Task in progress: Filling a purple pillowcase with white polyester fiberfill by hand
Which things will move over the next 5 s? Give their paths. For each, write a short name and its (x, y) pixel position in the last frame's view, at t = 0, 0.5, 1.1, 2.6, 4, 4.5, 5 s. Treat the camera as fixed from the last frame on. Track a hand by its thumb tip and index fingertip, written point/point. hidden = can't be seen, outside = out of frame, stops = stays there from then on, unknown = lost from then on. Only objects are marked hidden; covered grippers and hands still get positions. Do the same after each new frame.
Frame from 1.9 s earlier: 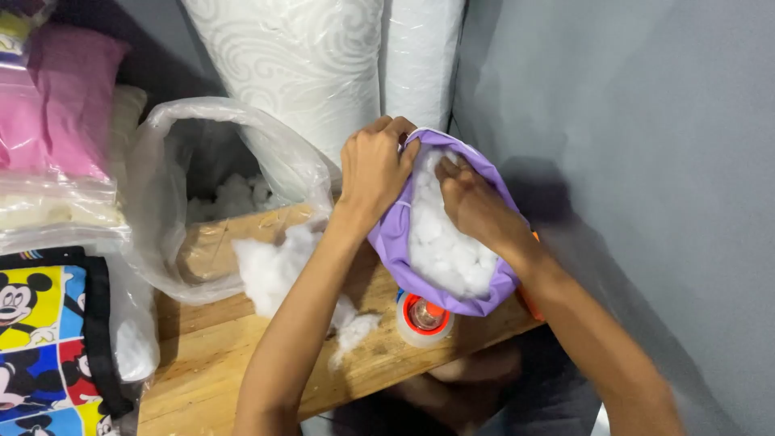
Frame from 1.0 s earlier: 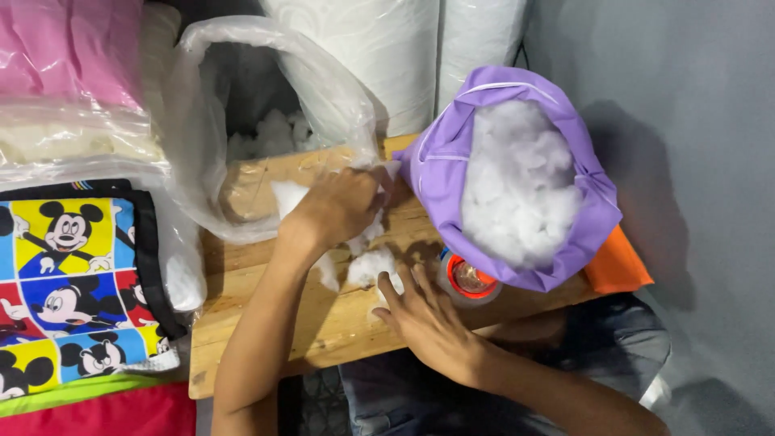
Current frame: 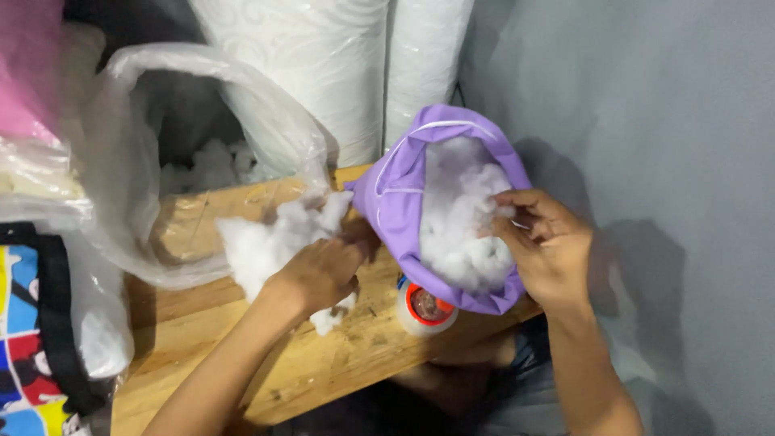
small tuft of white fiberfill: (332, 312) (341, 308) hidden (339, 300) (384, 270) (417, 236) (390, 205)
left hand: (363, 279)/(356, 271) (373, 256)/(366, 252) (370, 304)/(363, 293) (363, 292)/(380, 244) (372, 233)/(389, 217) (417, 254)/(423, 234) (395, 217)/(402, 200)
right hand: (493, 221)/(495, 202) (482, 180)/(474, 169) (470, 171)/(467, 170) (428, 232)/(423, 229) (402, 281)/(412, 263) (440, 247)/(432, 232) (518, 183)/(508, 174)

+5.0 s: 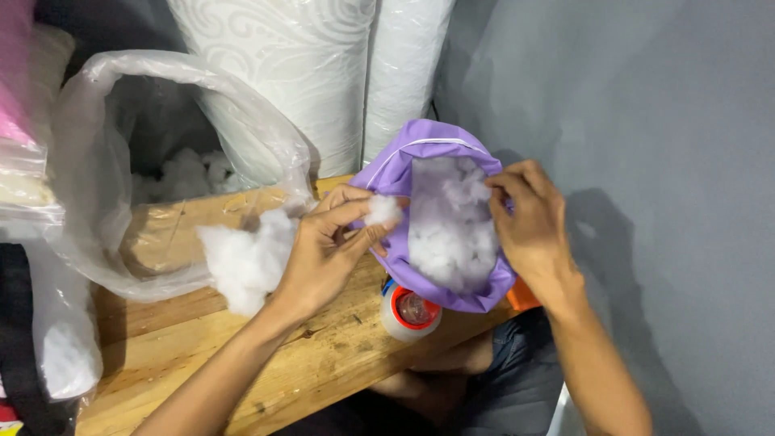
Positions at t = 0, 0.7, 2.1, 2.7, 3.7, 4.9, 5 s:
purple pillowcase: (438, 214) (438, 214) (423, 218) (422, 218) (425, 215) (444, 215) (444, 215)
small tuft of white fiberfill: (383, 212) (419, 232) hidden hidden hidden hidden hidden
handful of white fiberfill: (240, 264) (240, 264) (240, 264) (240, 264) (240, 264) (311, 299) (322, 302)
left hand: (389, 222)/(395, 207) (412, 240)/(409, 212) (388, 257)/(381, 206) (386, 247)/(382, 202) (382, 249)/(377, 204) (296, 306)/(311, 268) (320, 293)/(322, 273)
right hand: (497, 191)/(488, 184) (421, 253)/(422, 209) (448, 189)/(443, 181) (422, 181)/(416, 169) (427, 180)/(429, 152) (287, 313)/(321, 270) (293, 310)/(336, 271)

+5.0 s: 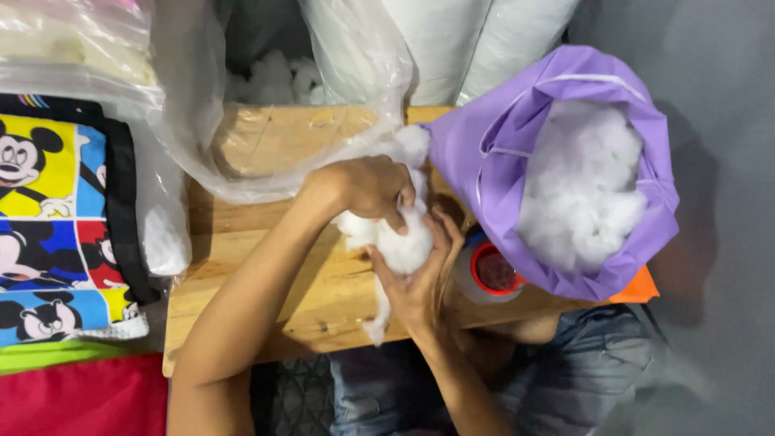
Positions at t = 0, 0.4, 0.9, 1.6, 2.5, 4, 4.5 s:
handful of white fiberfill: (400, 242) (386, 232) (387, 260) (469, 248) (500, 149) (517, 167) (509, 156)
left hand: (403, 234)/(406, 212) (393, 191)/(383, 194) (356, 175)/(342, 171) (488, 293)/(501, 232) (477, 160)/(533, 144) (514, 169)/(495, 195) (555, 196)/(528, 209)
right hand: (373, 245)/(429, 215) (363, 262)/(412, 242) (407, 275)/(414, 273) (469, 272)/(481, 267) (493, 296)/(526, 295) (630, 169)/(652, 122) (679, 128)/(686, 126)

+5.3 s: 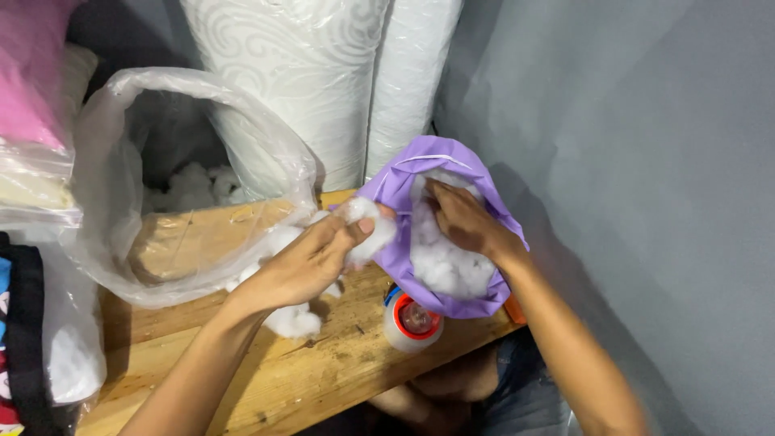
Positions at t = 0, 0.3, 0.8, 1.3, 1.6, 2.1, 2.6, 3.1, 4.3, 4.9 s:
handful of white fiberfill: (368, 229) (391, 241) (406, 250) (400, 243) (375, 215) (334, 206) (366, 224) (397, 254) hidden hidden
left hand: (368, 224)/(389, 238) (390, 251)/(401, 233) (405, 239)/(406, 228) (423, 271)/(418, 221) (381, 214)/(382, 207) (328, 194)/(343, 187) (376, 211)/(394, 200) (417, 257)/(413, 216) (386, 253)/(396, 219) (386, 258)/(395, 220)
right hand: (440, 205)/(421, 187) (454, 229)/(447, 203) (434, 252)/(436, 237) (430, 254)/(430, 241) (451, 264)/(457, 253) (474, 192)/(468, 179) (448, 205)/(440, 177) (407, 266)/(401, 235) (472, 218)/(463, 198) (480, 224)/(466, 215)

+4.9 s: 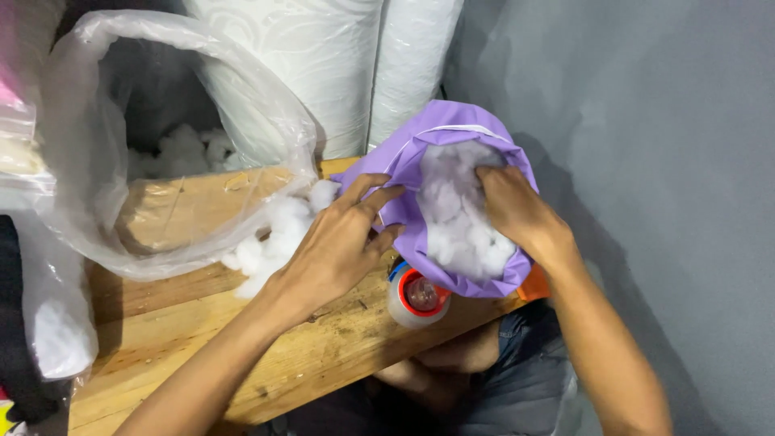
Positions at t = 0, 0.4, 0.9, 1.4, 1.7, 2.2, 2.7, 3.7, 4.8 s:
ball of white fiberfill: hidden hidden hidden (300, 283) (300, 283) (300, 276) (390, 310) (377, 165) (451, 244)
left hand: (396, 234)/(406, 192) (391, 229)/(405, 194) (392, 236)/(413, 196) (336, 226)/(345, 168) (290, 249)/(304, 216) (325, 243)/(300, 253) (380, 235)/(360, 197) (339, 174)/(326, 149) (432, 219)/(417, 218)
right hand: (495, 197)/(480, 187) (451, 198)/(434, 182) (407, 224)/(389, 196) (478, 228)/(464, 211) (346, 287)/(345, 260) (287, 332)/(268, 300) (368, 315)/(372, 273) (449, 174)/(455, 157) (435, 241)/(434, 225)

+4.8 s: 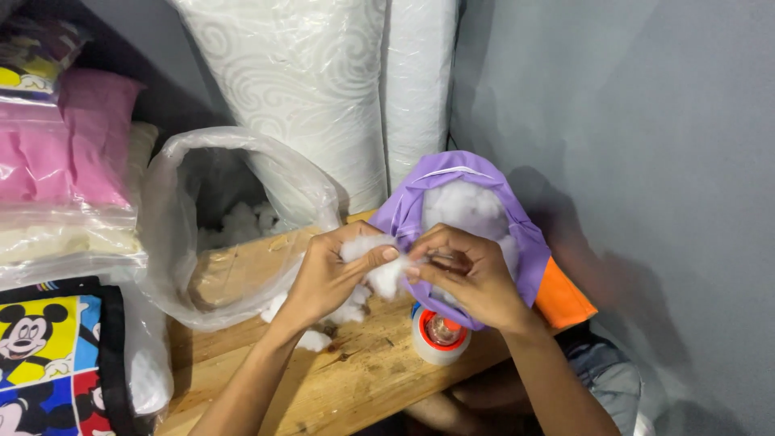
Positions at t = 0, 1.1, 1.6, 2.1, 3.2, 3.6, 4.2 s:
ball of white fiberfill: (378, 260) (281, 249) (306, 244) (377, 252) (296, 208) (338, 230) (480, 224)
left hand: (402, 249)/(393, 250) (258, 203)/(278, 235) (294, 224)/(313, 227) (395, 255)/(392, 240) (331, 205)/(313, 183) (372, 234)/(371, 206) (412, 262)/(403, 227)
right hand: (411, 268)/(408, 254) (496, 220)/(508, 202) (434, 229)/(422, 225) (395, 273)/(404, 231) (489, 229)/(488, 222) (471, 224)/(461, 218) (502, 241)/(500, 227)

